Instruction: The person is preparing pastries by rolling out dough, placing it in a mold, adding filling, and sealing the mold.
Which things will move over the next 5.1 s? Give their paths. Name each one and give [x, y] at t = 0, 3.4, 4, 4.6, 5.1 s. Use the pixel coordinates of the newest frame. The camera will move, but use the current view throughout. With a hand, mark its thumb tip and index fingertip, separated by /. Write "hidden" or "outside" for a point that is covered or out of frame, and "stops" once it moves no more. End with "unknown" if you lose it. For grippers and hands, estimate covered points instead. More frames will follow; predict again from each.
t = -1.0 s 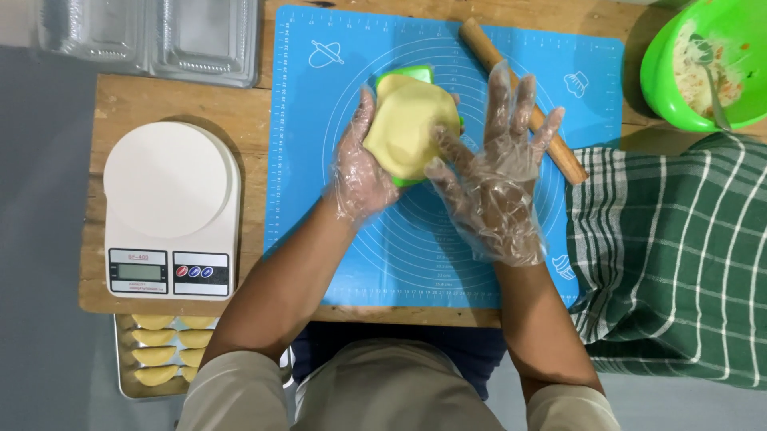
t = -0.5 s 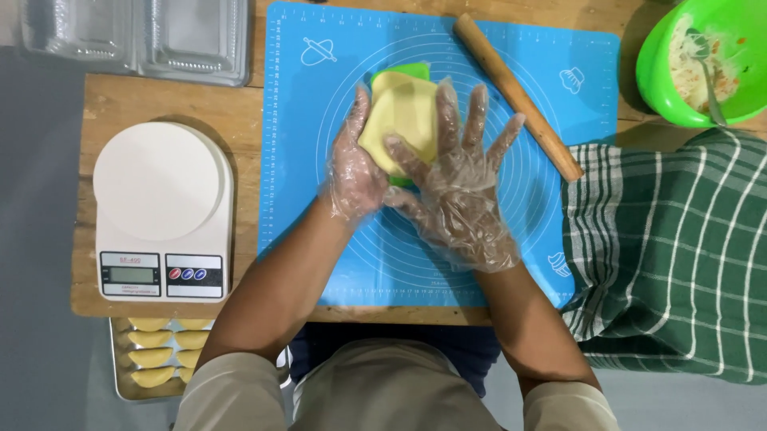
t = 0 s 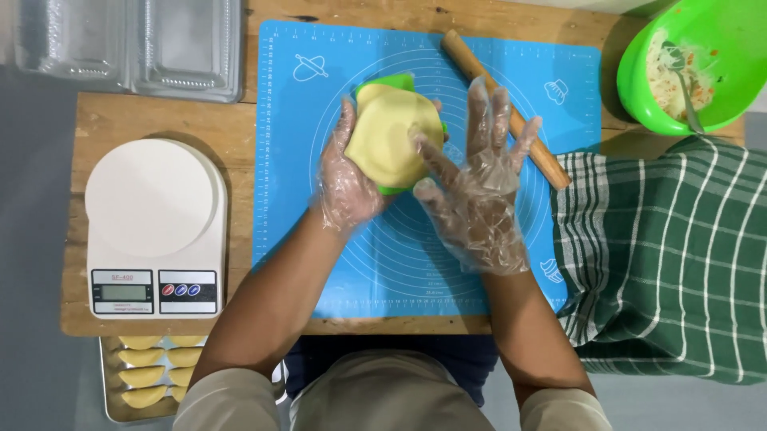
green plastic pastry mold: [394, 134] [456, 125] [448, 135] [459, 141] [482, 140]
round yellow dough sheet: [393, 135] [454, 128] [447, 134] [458, 144] [480, 142]
metal spoon: [684, 86] hidden [706, 23] [665, 40] [688, 33]
left hand: [347, 94]/[413, 83] [427, 74]/[468, 75] [414, 85]/[463, 81] [419, 88]/[482, 89] [439, 87]/[502, 94]

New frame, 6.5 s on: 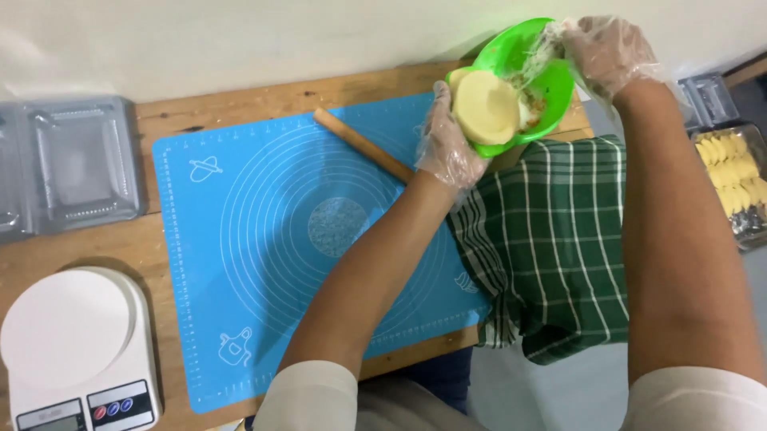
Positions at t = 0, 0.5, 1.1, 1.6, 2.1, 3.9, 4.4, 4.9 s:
green plastic pastry mold: [485, 111] [470, 107] [465, 107] [483, 90] [486, 93] [405, 156] [300, 195] [275, 212]
round yellow dough sheet: [485, 107] [473, 104] [466, 102] [483, 86] [486, 90] [404, 156] [299, 195] [273, 212]
metal spoon: [545, 50] [540, 58] [531, 77] hidden hidden hidden [496, 100] [496, 100]
portion of shredded filling: hidden hidden hidden hidden [494, 76] [404, 159] [301, 197] [276, 212]
left hand: [437, 79]/[477, 74] [423, 82]/[461, 71] [417, 80]/[451, 69] [433, 67]/[462, 59] [437, 68]/[469, 57] [362, 120]/[414, 117] [250, 167]/[304, 155] [226, 183]/[276, 175]
right hand: [561, 35]/[558, 60] [539, 51]/[561, 78] [522, 67]/[555, 93] unknown

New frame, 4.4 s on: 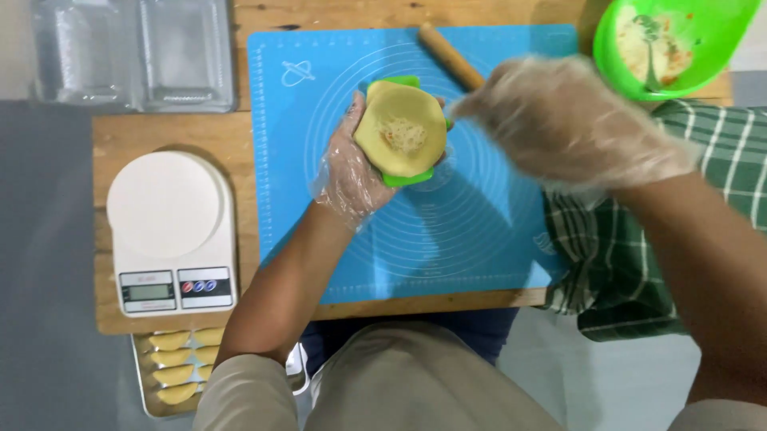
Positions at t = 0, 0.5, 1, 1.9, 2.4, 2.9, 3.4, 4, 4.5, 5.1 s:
green plastic pastry mold: [403, 131] [375, 144] [379, 150] [375, 142] [370, 143] [372, 144] [371, 145] [375, 143] stops
round yellow dough sheet: [401, 129] [374, 143] [373, 150] [375, 142] [366, 143] [365, 144] [366, 145] [374, 142] stops
portion of shredded filling: [403, 133] [376, 144] [377, 153] [375, 145] [367, 144] [367, 146] [367, 147] [377, 145] stops
left hand: [357, 90]/[417, 86] [332, 103]/[384, 104] [340, 106]/[388, 110] [329, 106]/[391, 102] [328, 100]/[382, 106] [333, 102]/[381, 111] [335, 103]/[381, 109] [332, 100]/[385, 102] [334, 97]/[388, 96] [333, 103]/[385, 97]
right hand: [478, 108]/[479, 105] [395, 159]/[385, 144] [390, 165]/[399, 145] [420, 149]/[408, 140] [393, 162]/[388, 158] [396, 149]/[377, 145] [391, 153]/[379, 144] [424, 158]/[423, 156] [419, 151]/[400, 142] [410, 113]/[409, 101]

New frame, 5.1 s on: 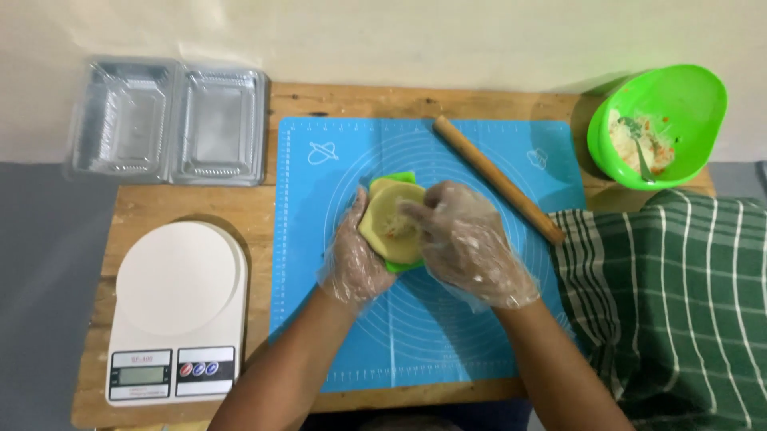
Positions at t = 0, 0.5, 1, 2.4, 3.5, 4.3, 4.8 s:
green plastic pastry mold: [398, 221] [391, 206] [412, 193] [429, 219] [415, 230] [416, 237] [408, 233]
round yellow dough sheet: [395, 221] [392, 206] [418, 192] [429, 215] [419, 226] [416, 232] hidden
portion of shredded filling: [397, 224] [396, 206] [422, 192] hidden hidden hidden hidden
left hand: [358, 185]/[406, 182] [343, 188]/[375, 160] [365, 209]/[368, 199] [455, 240]/[419, 210] [404, 216]/[400, 221] [394, 212]/[400, 217] [390, 231]/[388, 231]
right hand: [434, 198]/[432, 187] [451, 200]/[415, 192] [455, 177]/[442, 169] [495, 192]/[443, 206] [443, 205]/[433, 215] [436, 208]/[437, 203] [424, 219]/[430, 228]

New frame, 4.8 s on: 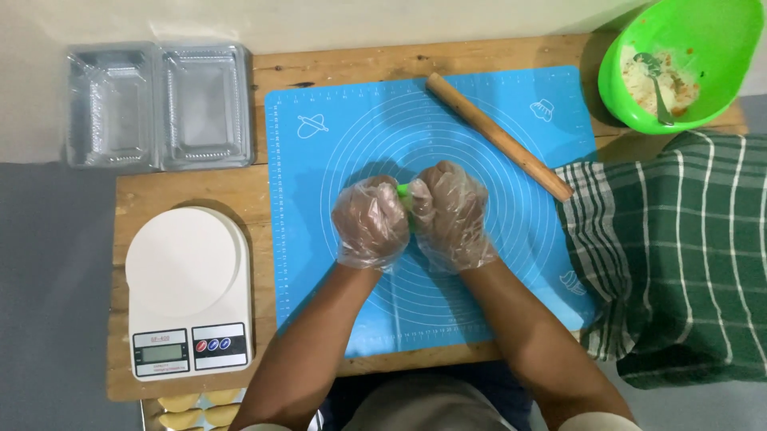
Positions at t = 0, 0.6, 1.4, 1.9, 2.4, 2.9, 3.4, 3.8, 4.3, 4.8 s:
left hand: [389, 200]/[387, 200] [390, 185]/[383, 188] [375, 192]/[380, 192] [385, 184]/[389, 201] [372, 175]/[390, 180] [396, 191]/[393, 191] [382, 185]/[388, 195] [382, 175]/[394, 181] [401, 175]/[390, 183] [387, 183]/[378, 181]
right hand: [415, 186]/[426, 195] [408, 188]/[420, 189] [406, 183]/[416, 196] [399, 192]/[413, 193] [420, 173]/[424, 182] [412, 181]/[421, 190] [408, 178]/[411, 170] [420, 171]/[431, 160] [403, 177]/[415, 191] [408, 179]/[414, 182]

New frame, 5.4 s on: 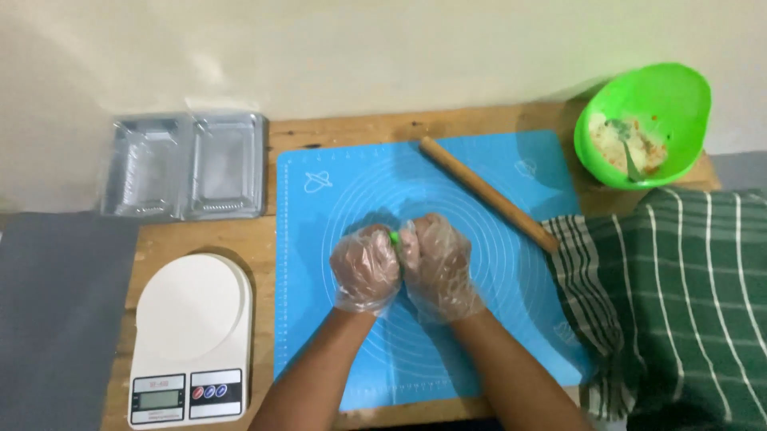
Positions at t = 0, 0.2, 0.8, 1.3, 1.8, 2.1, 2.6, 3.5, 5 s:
green plastic pastry mold: [394, 243] [394, 247] [398, 241] [395, 249] [397, 237] [396, 245] [402, 248] [432, 221] [386, 219]
round yellow dough sheet: [395, 241] [395, 241] [398, 234] [394, 241] [397, 230] [395, 238] [401, 240] [427, 214] [408, 220]
left hand: [382, 231]/[385, 237] [381, 227]/[382, 233] [376, 224]/[383, 228] [379, 226]/[379, 229] [376, 218]/[379, 225] [385, 225]/[381, 232] [388, 228]/[382, 236] [438, 246]/[411, 202] [375, 197]/[375, 170]
right hand: [405, 227]/[413, 239] [419, 233]/[423, 224] [422, 230]/[410, 214] [413, 229]/[411, 226] [422, 230]/[408, 211] [412, 235]/[408, 217] [419, 228]/[412, 211] [488, 188]/[445, 211] [413, 228]/[415, 222]

